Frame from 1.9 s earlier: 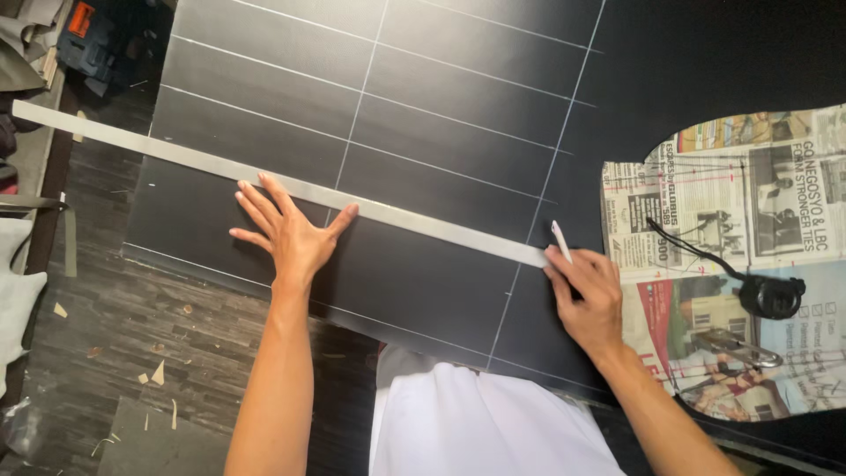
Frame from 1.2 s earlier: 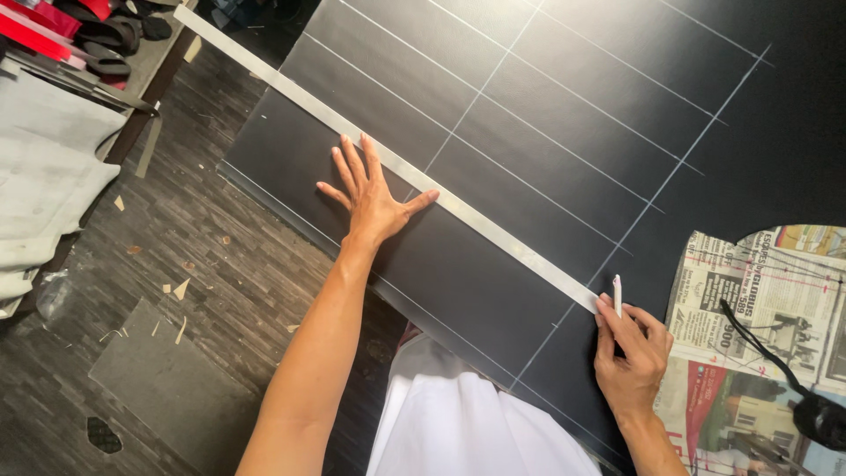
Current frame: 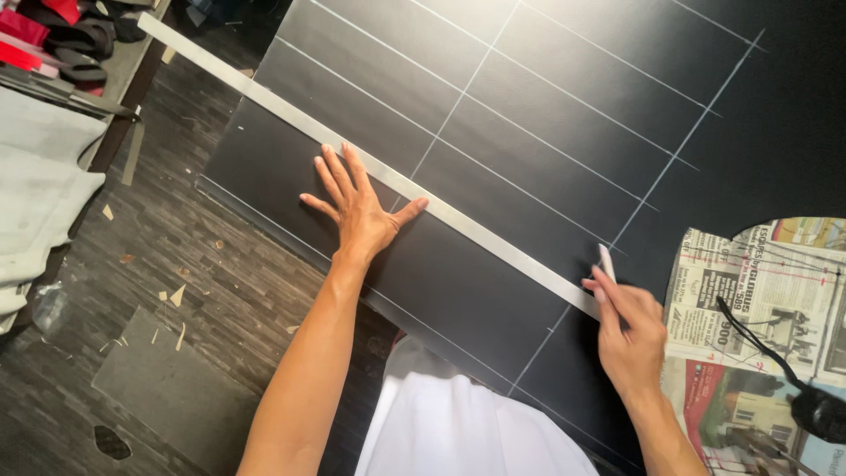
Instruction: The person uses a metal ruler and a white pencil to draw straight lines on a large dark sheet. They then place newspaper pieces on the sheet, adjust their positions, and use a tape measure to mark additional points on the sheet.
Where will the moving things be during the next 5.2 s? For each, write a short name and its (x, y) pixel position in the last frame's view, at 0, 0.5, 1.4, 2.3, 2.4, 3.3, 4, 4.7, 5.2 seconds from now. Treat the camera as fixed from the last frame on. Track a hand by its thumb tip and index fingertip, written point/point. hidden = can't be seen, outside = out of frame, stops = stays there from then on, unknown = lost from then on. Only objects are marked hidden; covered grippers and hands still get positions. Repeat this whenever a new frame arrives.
long metal ruler: (394, 180) (351, 185) (378, 174) (401, 187) (384, 194) (372, 199) (380, 196) (378, 197) (402, 178)
white pencil: (607, 264) (414, 204) (548, 275) (598, 322) (589, 322) (582, 337) (590, 340) (589, 339) (607, 325)
left hand: (429, 205)/(340, 148) (416, 220)/(319, 168) (418, 202)/(326, 145) (407, 203)/(337, 134) (389, 211)/(318, 146) (371, 201)/(309, 145) (364, 198)/(298, 138) (361, 198)/(296, 141) (391, 195)/(334, 130)
right hand: (597, 291)/(594, 269) (440, 226)/(415, 199) (567, 285)/(541, 260) (584, 349)/(587, 331) (579, 356)/(579, 336) (570, 368)/(578, 349) (572, 364)/(582, 348) (572, 363)/(581, 348) (592, 358)/(598, 337)

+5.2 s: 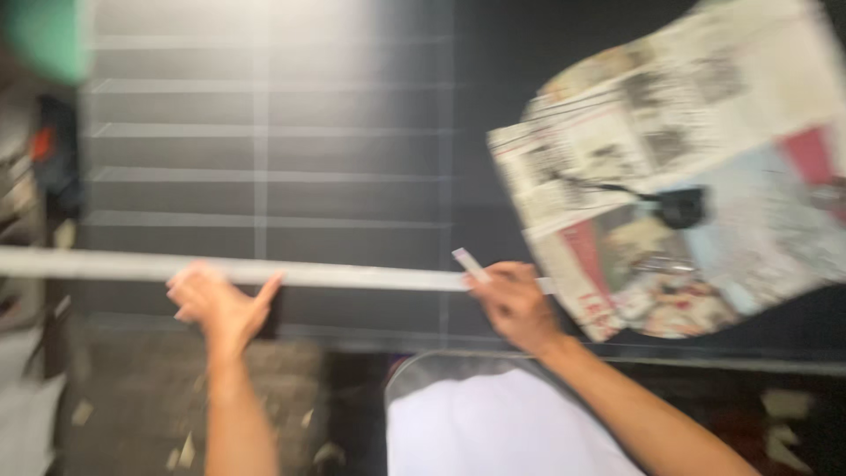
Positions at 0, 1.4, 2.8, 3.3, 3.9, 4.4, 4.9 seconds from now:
long metal ruler: (251, 272) (236, 298) (232, 304) (208, 332) (172, 361) (238, 314) (284, 310)
white pencil: (471, 266) (449, 266) (445, 264) (239, 316) (74, 362) (450, 287) (486, 367)
left hand: (277, 285)/(197, 270) (270, 292)/(167, 297) (277, 298)/(171, 303) (264, 324)/(145, 344) (288, 345)/(177, 360) (280, 308)/(174, 322) (237, 342)/(217, 319)
right hand: (483, 296)/(467, 279) (456, 291)/(445, 279) (450, 291)/(436, 275) (275, 313)/(239, 311) (87, 358)/(81, 355) (472, 294)/(454, 277) (494, 381)/(487, 358)

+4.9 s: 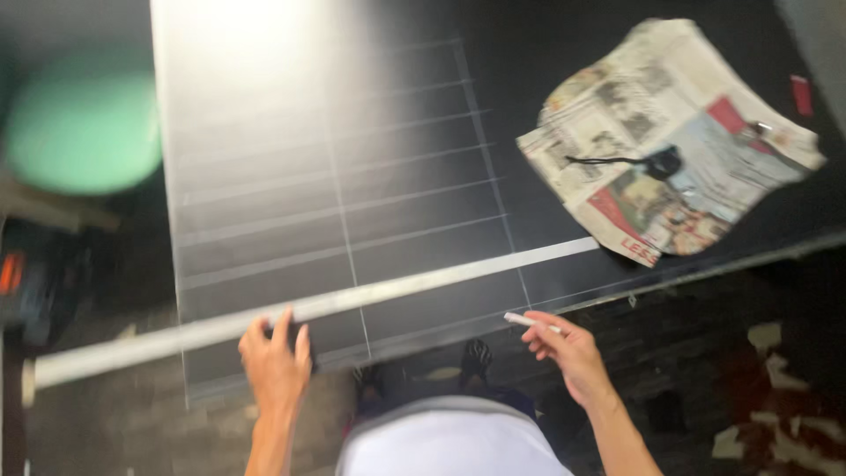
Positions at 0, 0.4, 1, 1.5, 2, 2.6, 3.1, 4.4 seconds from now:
long metal ruler: (346, 299) (357, 288) (377, 270) (374, 271) (374, 269) (385, 261) (383, 257) (542, 329)
white pencil: (531, 323) (445, 335) (332, 326) (312, 341) (310, 321) (460, 274) (475, 267) (734, 405)
left hand: (305, 331)/(287, 310) (271, 318)/(263, 299) (281, 293)/(272, 274) (283, 295)/(271, 278) (283, 294)/(267, 274) (290, 286)/(279, 271) (293, 273)/(282, 258) (503, 268)/(481, 281)
right hand: (541, 330)/(529, 318) (441, 329)/(440, 329) (338, 333)/(334, 317) (318, 340)/(309, 329) (325, 330)/(315, 316) (462, 281)/(457, 267) (475, 276)/(469, 266) (715, 425)/(715, 405)

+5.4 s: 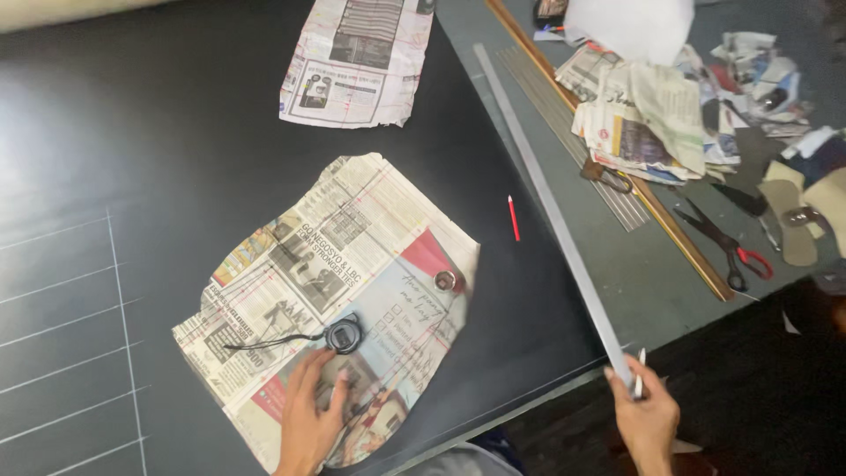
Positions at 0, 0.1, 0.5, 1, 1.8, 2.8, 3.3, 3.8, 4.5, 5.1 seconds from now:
long metal ruler: (566, 241) (563, 216) (524, 200) (528, 161) stops
white pencil: (640, 373) (641, 334) (568, 230) (410, 265) (586, 208) (650, 227) (623, 225) (552, 235) (568, 188) (638, 122)
large newspaper pattern with red and blue ad: (330, 307) (330, 307) (330, 307) (330, 307) (330, 307) (330, 307) (330, 307) (339, 314) (312, 270) (316, 163)
black tape measure: (344, 335) (344, 335) (344, 335) (344, 335) (319, 339) (582, 242) (594, 243) stops
silver padlock: (354, 413) (354, 413) (306, 416) (308, 407) (308, 364) (504, 289) (573, 262) (571, 245) stops
round chrome socket: (446, 280) (446, 280) (446, 280) (419, 287) (576, 245) (611, 259) stops
left hand: (343, 376)/(330, 354) (329, 370)/(326, 356) (316, 398)/(298, 397) (313, 373)/(306, 376) (349, 337)/(304, 316) (624, 217)/(593, 194) (582, 232)/(567, 213) (411, 318)/(357, 314) (333, 296)/(308, 271) unknown
right hand: (610, 374)/(625, 361) (615, 335)/(629, 322) (552, 251)/(553, 229) (413, 282)/(395, 259) (571, 231)/(572, 211) (619, 249)/(636, 218) (600, 251)/(610, 217) (542, 255)/(538, 232) (554, 204)/(554, 183) (618, 135)/(625, 115)

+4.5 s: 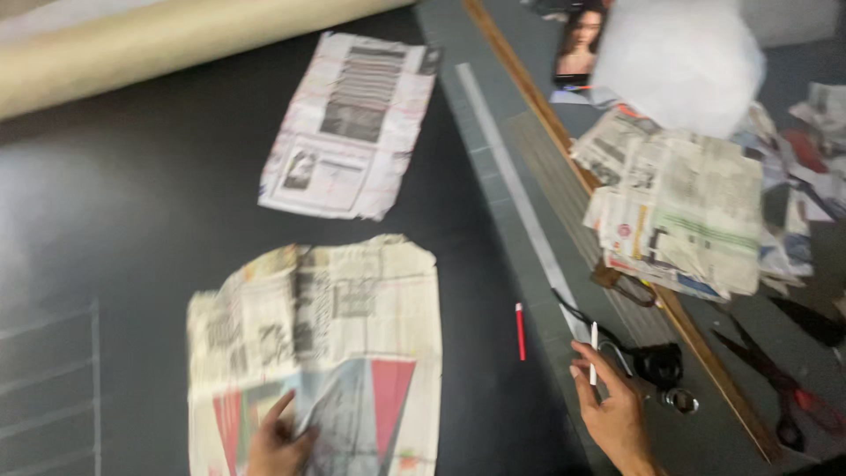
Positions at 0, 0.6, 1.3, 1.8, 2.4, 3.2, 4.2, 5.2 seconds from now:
white pencil: (594, 353) (700, 271) (725, 194) outside (822, 210) (762, 155) (684, 50) (500, 334)
large newspaper pattern with red and blue ad: (315, 370) (322, 255) (330, 136) (337, 133) (340, 158) stops
folded newspaper with green stripe: (694, 212) (694, 212) (697, 195) (826, 219) (830, 230) (748, 159) (702, 172) (686, 201)
newspaper pattern with dark ad and Business heading: hidden hidden hidden hidden hidden hidden (643, 57) (408, 370)
right hand: (574, 371)/(576, 344) (670, 285)/(682, 258) (693, 226)/(711, 197) outside outside (715, 167)/(735, 157) (661, 69)/(662, 66) (490, 359)/(487, 339)

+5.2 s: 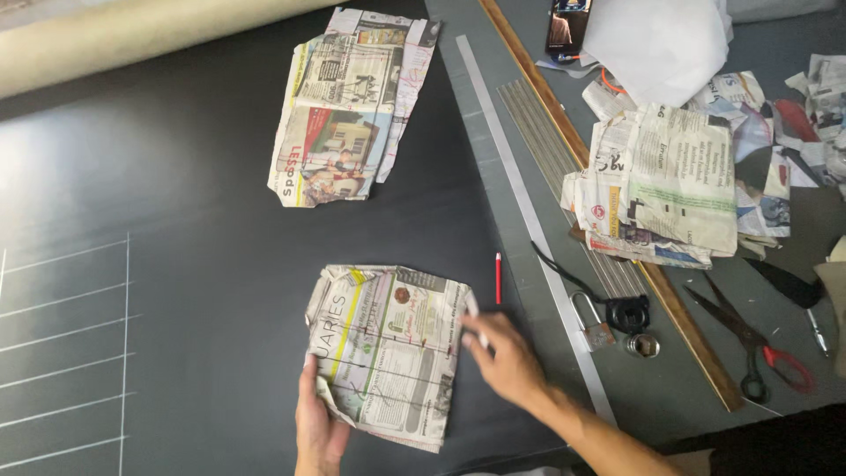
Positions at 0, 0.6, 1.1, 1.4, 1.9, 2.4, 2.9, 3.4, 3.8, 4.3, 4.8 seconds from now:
white pencil: (476, 319) (521, 261) (424, 329) (415, 338) (527, 352) (468, 377) (386, 409) (353, 445) (531, 216) (740, 279) (625, 360)
red pencil: (498, 279) (512, 276) (519, 281) stops
newspaper pattern with dark ad and Business heading: (387, 354) (347, 414) (374, 421) (390, 425) (357, 437) (347, 440) (324, 457) (340, 456) (347, 446) (347, 436) (324, 437)
small folded newspaper piece: hidden hidden hidden hidden (402, 413) (388, 418) (371, 435) (377, 444) (479, 248) (629, 220) (629, 220)
left hand: (309, 361)/(336, 344) (315, 455)/(321, 440) (369, 439)/(374, 445) (357, 446)/(366, 450) (222, 475)/(234, 470) outside outside/(284, 474) outside/(345, 470) outside/(369, 469) outside/(366, 458) outside/(346, 446)
right hand: (466, 343)/(463, 324) (505, 292)/(504, 267) (406, 372)/(404, 322) (383, 384)/(397, 330) (505, 384)/(508, 342) (455, 407)/(454, 376) (435, 440)/(383, 416) (392, 458)/(359, 458) (504, 247)/(511, 233) (687, 267)/(690, 262) (602, 369)/(642, 336)

